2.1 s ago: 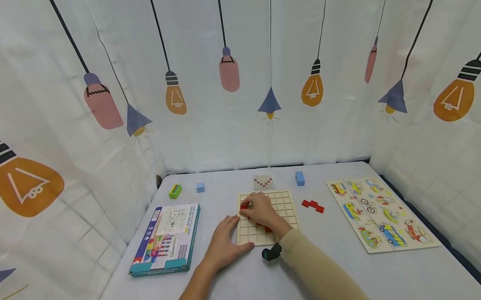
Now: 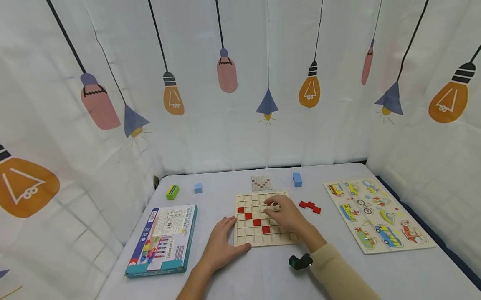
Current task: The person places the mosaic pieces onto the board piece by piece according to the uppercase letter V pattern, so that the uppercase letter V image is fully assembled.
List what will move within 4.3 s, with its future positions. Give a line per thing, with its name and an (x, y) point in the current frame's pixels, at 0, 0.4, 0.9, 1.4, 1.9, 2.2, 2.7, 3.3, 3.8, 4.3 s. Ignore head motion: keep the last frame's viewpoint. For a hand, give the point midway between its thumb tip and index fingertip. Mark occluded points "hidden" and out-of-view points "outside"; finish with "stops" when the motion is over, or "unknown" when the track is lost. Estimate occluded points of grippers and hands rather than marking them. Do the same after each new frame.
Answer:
red square mosaic tile: (303, 204) (303, 204) (303, 204) (303, 204) (303, 203) (303, 203) (302, 203) (301, 202) (297, 205) (290, 209)
right hand: (257, 209) (265, 207) (279, 204) (290, 204) (295, 203) (297, 205) (296, 205) (295, 205) (290, 209) (283, 213)

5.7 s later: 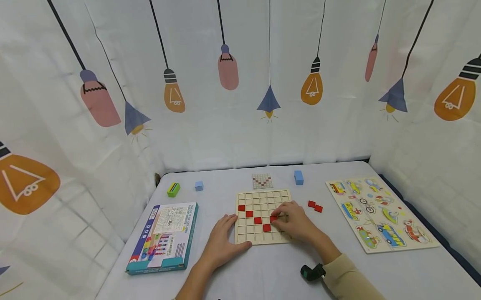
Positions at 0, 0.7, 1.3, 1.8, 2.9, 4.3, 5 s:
red square mosaic tile: (319, 208) (319, 208) (319, 208) (319, 208) (319, 208) (318, 205) (306, 205)
right hand: (264, 222) (265, 223) (275, 211) (288, 204) (308, 206) (309, 210) (297, 209)

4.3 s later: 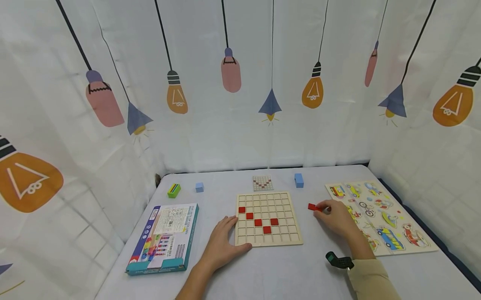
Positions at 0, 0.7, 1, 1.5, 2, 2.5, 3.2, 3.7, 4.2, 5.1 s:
red square mosaic tile: (318, 208) (307, 207) (300, 207) (290, 209) (283, 211) stops
right hand: (309, 213) (298, 211) (292, 210) (280, 213) (273, 215) (271, 216) (273, 214) (277, 209) (286, 204) (305, 208)

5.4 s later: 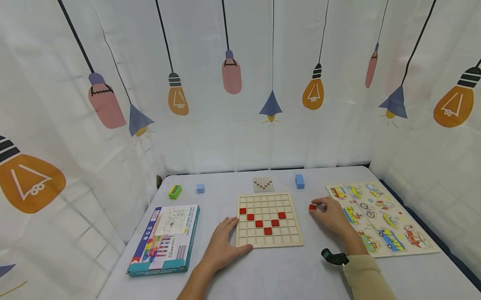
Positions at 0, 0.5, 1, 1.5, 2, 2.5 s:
red square mosaic tile: (313, 208) (312, 206) (313, 205) (308, 201) (296, 203) (288, 206)
right hand: (305, 209) (304, 210) (305, 209) (299, 203) (287, 205) (280, 209)

